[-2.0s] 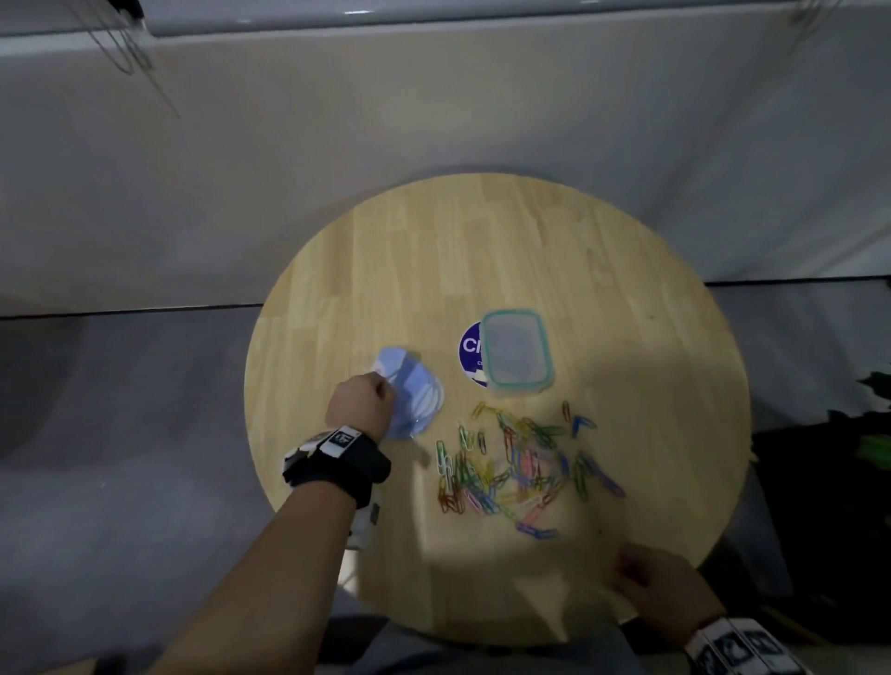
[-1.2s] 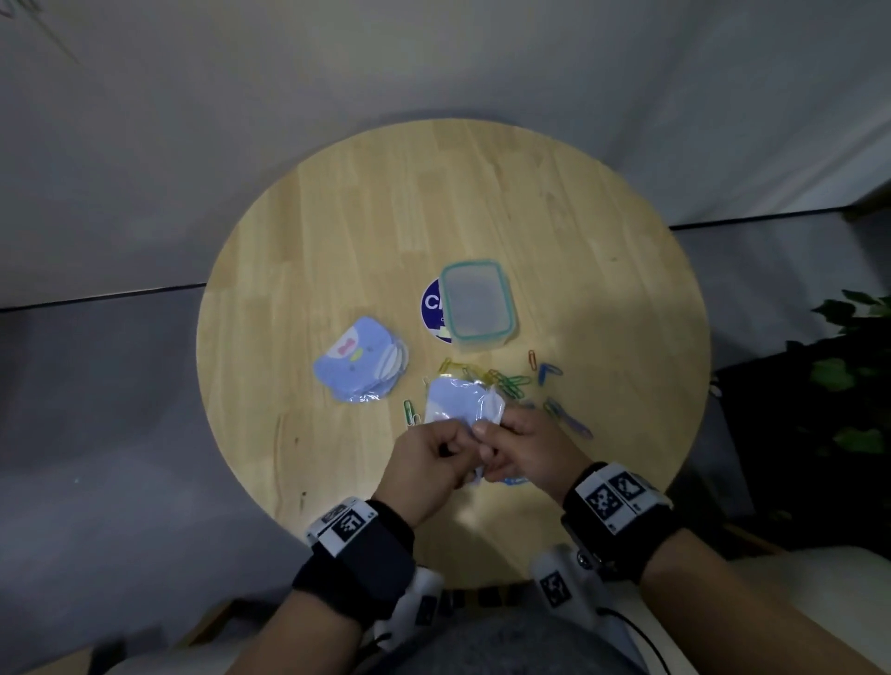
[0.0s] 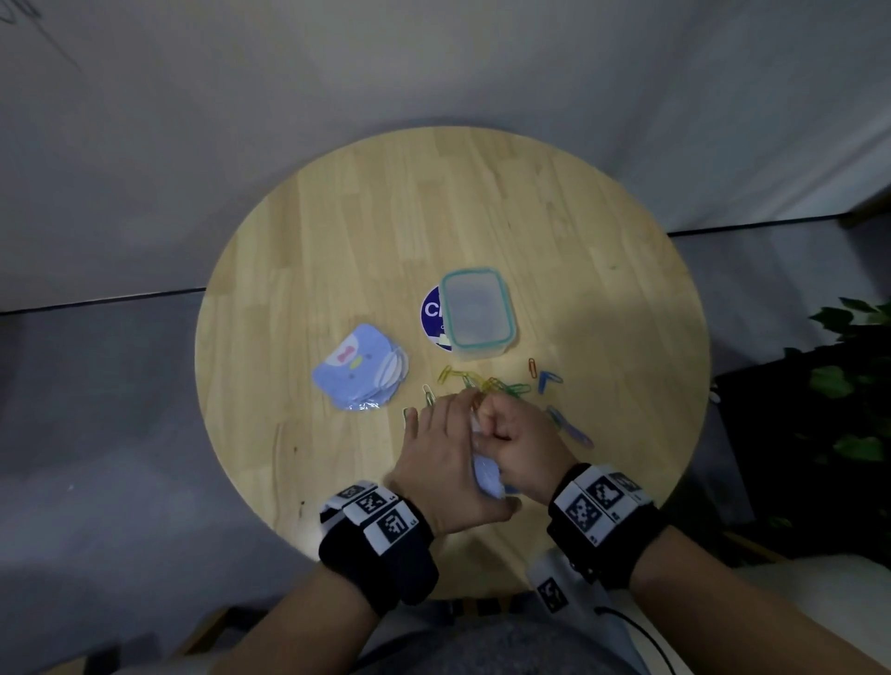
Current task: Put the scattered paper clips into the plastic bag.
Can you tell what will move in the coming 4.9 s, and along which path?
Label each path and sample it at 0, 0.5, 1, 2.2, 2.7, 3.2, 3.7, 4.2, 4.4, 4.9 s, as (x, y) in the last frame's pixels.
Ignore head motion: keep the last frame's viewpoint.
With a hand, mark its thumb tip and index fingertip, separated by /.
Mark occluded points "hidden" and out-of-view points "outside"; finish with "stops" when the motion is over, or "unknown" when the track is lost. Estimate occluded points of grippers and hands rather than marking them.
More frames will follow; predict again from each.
light blue plastic zip bag: (486, 468) (483, 467) (488, 464) (469, 423) (465, 414) (433, 438) (466, 419) (483, 415) (494, 425) (499, 420)
left hand: (519, 505)/(480, 394) (498, 489)/(480, 430) (512, 510)/(485, 414) (502, 454)/(451, 390) (492, 422)/(458, 408) (460, 461)/(416, 420) (497, 448)/(455, 386) (500, 438)/(468, 375) (511, 445)/(481, 382) (513, 424)/(480, 376)
right hand: (478, 440)/(490, 433) (477, 476)/(475, 477) (500, 473)/(474, 481) (503, 379)/(515, 376) (516, 392)/(520, 385) (501, 421)/(502, 412) (514, 403)/(519, 405) (524, 398)/(524, 400) (497, 389)/(504, 387) (485, 391)/(492, 376)

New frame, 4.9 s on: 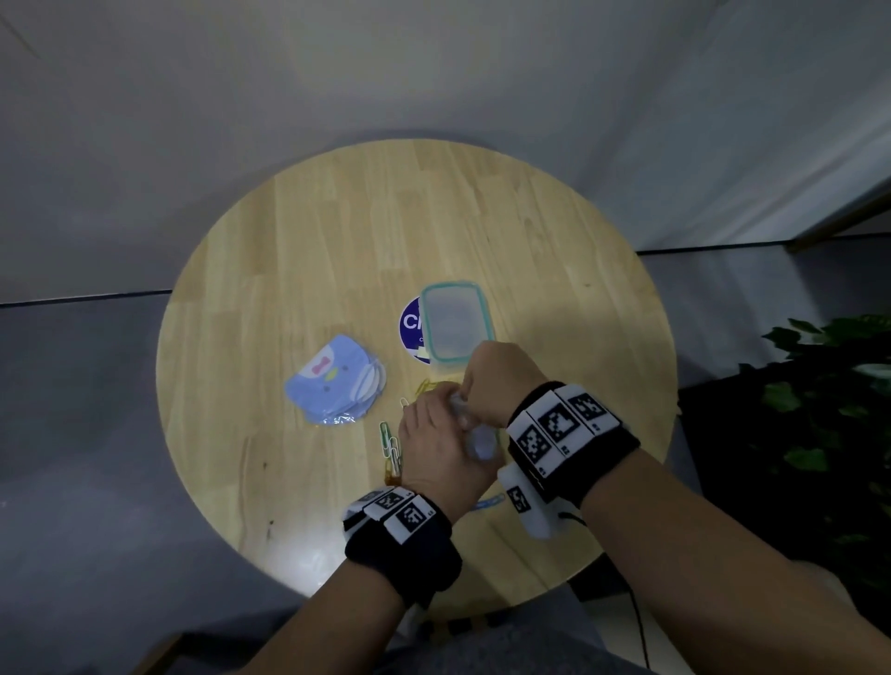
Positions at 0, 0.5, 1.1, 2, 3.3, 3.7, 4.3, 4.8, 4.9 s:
light blue plastic zip bag: (479, 436) (432, 421) (422, 435) (443, 412) (429, 430) (449, 421) (438, 410) (375, 443) (380, 445)
bunch of colorful paper clips: (493, 427) (493, 427) (493, 427) (446, 382) (464, 426) (457, 386) (424, 444) stops
left hand: (493, 440)/(460, 390) (460, 455)/(437, 414) (452, 467)/(428, 417) (470, 424)/(423, 364) (457, 448)/(411, 414) (479, 446)/(429, 373) (468, 431)/(421, 367) (413, 471)/(355, 411) (414, 469)/(365, 431)
right hand: (466, 406)/(472, 391) (551, 412)/(553, 405) (488, 467)/(486, 436) (441, 405)/(450, 400) (475, 411)/(475, 408) (459, 377)/(461, 368) (454, 380)/(446, 378) (452, 433)/(445, 404) (459, 432)/(447, 411)

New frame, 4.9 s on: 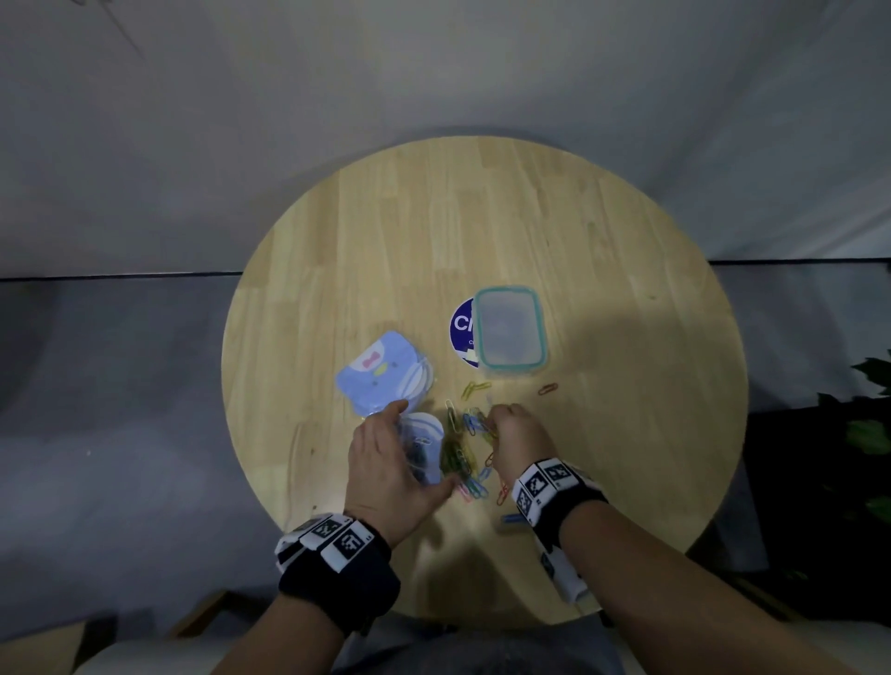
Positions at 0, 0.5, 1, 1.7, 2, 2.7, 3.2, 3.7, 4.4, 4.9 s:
light blue plastic zip bag: (423, 445) (474, 442) (505, 444) (489, 413) (456, 422) (431, 442) (440, 453) (487, 434) (479, 412) (479, 424)
bunch of colorful paper clips: (468, 451) (468, 451) (468, 451) (468, 451) (468, 451) (468, 451) (468, 451) (496, 403) (485, 422) (477, 435)
left hand: (455, 474)/(410, 430) (504, 470)/(461, 398) (529, 460)/(494, 387) (498, 440)/(469, 372) (487, 453)/(441, 385) (464, 476)/(415, 399) (471, 487)/(428, 410) (524, 471)/(472, 385) (490, 434)/(462, 374) (494, 458)/(490, 442)
right hand: (503, 441)/(492, 417) (539, 451)/(529, 441) (503, 416)/(498, 407) (458, 456)/(468, 447) (542, 404)/(530, 390) (498, 523)/(497, 454) (518, 459)/(516, 458) (505, 396)/(502, 387) (472, 431)/(486, 467) (518, 428)/(501, 432)

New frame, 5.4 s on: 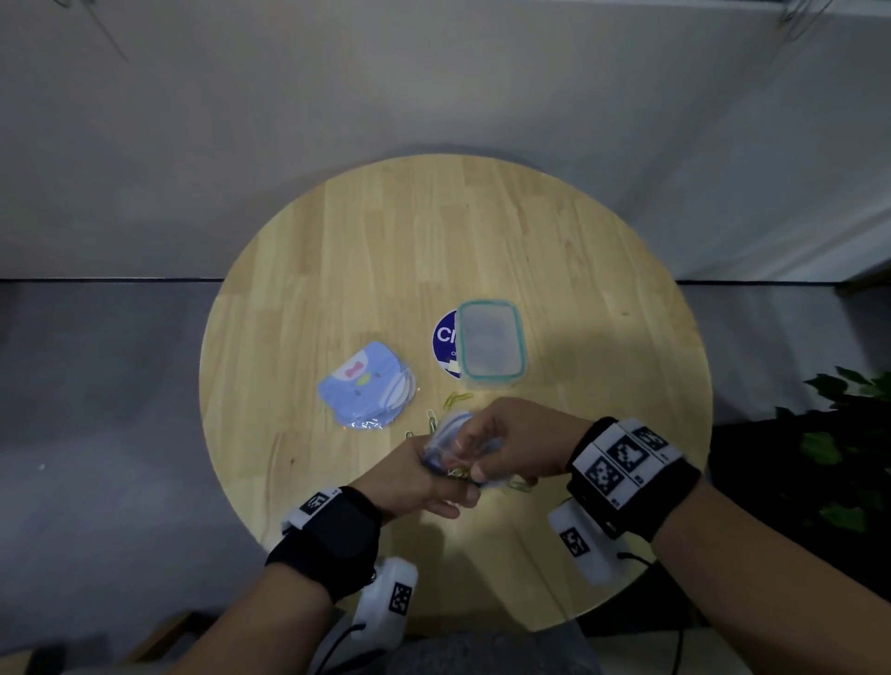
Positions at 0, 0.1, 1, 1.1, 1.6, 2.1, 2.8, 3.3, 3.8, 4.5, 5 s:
light blue plastic zip bag: (452, 443) (450, 444) (395, 461) (385, 469) (399, 490) (428, 471) (454, 462) (453, 460) (420, 439) (446, 457) (440, 454)
bunch of colorful paper clips: (457, 465) (446, 456) (397, 471) (388, 478) (398, 498) (419, 482) (451, 471) (444, 474) (417, 448) (448, 468) (439, 460)
left hand: (474, 497)/(479, 476) (468, 487)/(471, 467) (407, 494)/(402, 476) (396, 503)/(391, 485) (398, 528)/(397, 510) (425, 507)/(424, 487) (458, 486)/(464, 462) (452, 488)/(456, 470) (421, 467)/(420, 445) (450, 485)/(449, 459) (443, 477)/(446, 455)
right hand: (476, 471)/(452, 461) (473, 457)/(448, 436) (506, 479)/(501, 468) (499, 469)/(491, 465) (456, 455)/(454, 428) (497, 434)/(494, 428) (467, 453)/(457, 444) (482, 434)/(474, 443) (532, 526)/(522, 525) (483, 420)/(482, 412) (495, 335)/(493, 336)

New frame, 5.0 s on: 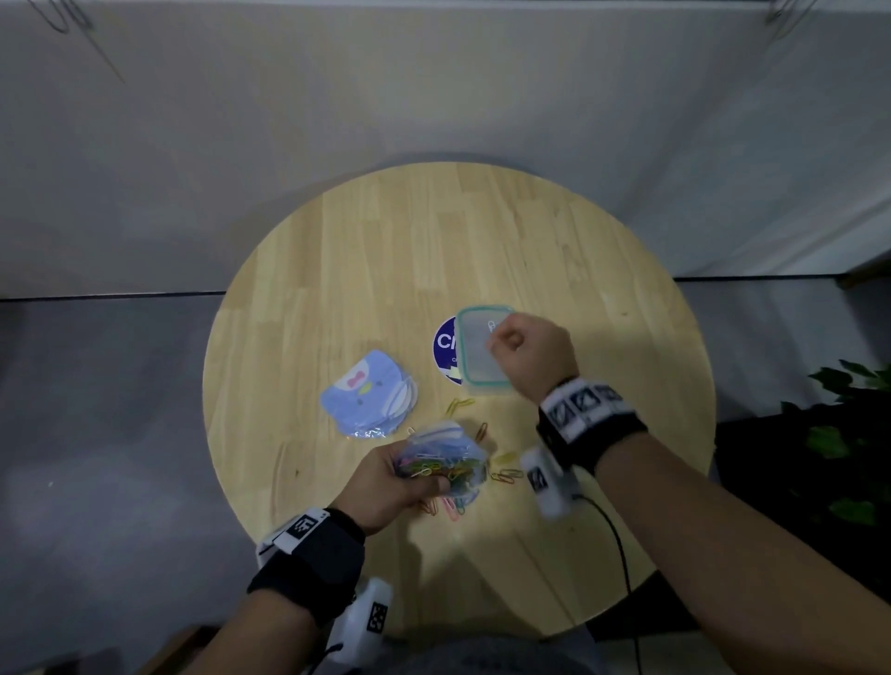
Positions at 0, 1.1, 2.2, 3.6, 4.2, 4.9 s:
light blue plastic zip bag: (443, 462) (449, 442) (395, 471) (446, 445) (453, 467) (394, 498)
bunch of colorful paper clips: (440, 470) (448, 450) (395, 481) (441, 452) (469, 491) (398, 512)
left hand: (447, 485)/(449, 462) (469, 466)/(467, 440) (404, 488)/(400, 478) (472, 472)/(473, 453) (470, 486)/(473, 455) (403, 502)/(410, 474)
right hand: (494, 341)/(492, 343) (474, 423)/(474, 424) (438, 512)/(472, 452) (474, 444)/(453, 435) (468, 468)/(445, 459) (481, 438)/(451, 405)

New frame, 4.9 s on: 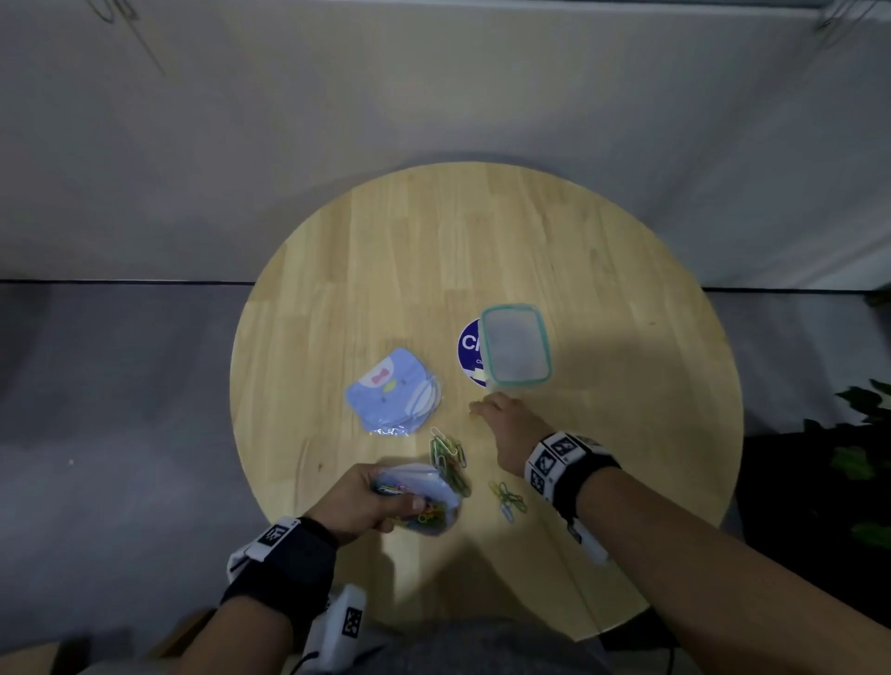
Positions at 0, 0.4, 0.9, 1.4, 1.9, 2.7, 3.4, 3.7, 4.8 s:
light blue plastic zip bag: (419, 498) (405, 498) (418, 495) (437, 488) (469, 480) (483, 465) (482, 454) (482, 445) (496, 487)
bunch of colorful paper clips: (423, 512) (410, 512) (421, 507) (437, 498) (471, 492) (493, 488) (481, 471) (482, 463) (503, 503)
left hand: (429, 503)/(435, 474) (411, 503)/(416, 473) (423, 500)/(431, 472) (442, 512)/(447, 477) (472, 509)/(474, 478) (496, 462)/(494, 457) (472, 430)/(479, 462) (481, 438)/(483, 444) (512, 487)/(500, 458)
right hand: (504, 441)/(474, 407) (444, 463)/(450, 431) (493, 477)/(475, 461) (517, 481)/(500, 470) (517, 435)/(518, 416) (501, 441)/(480, 410) (534, 407)/(534, 398) (535, 414)/(528, 406) (494, 457)/(479, 448)

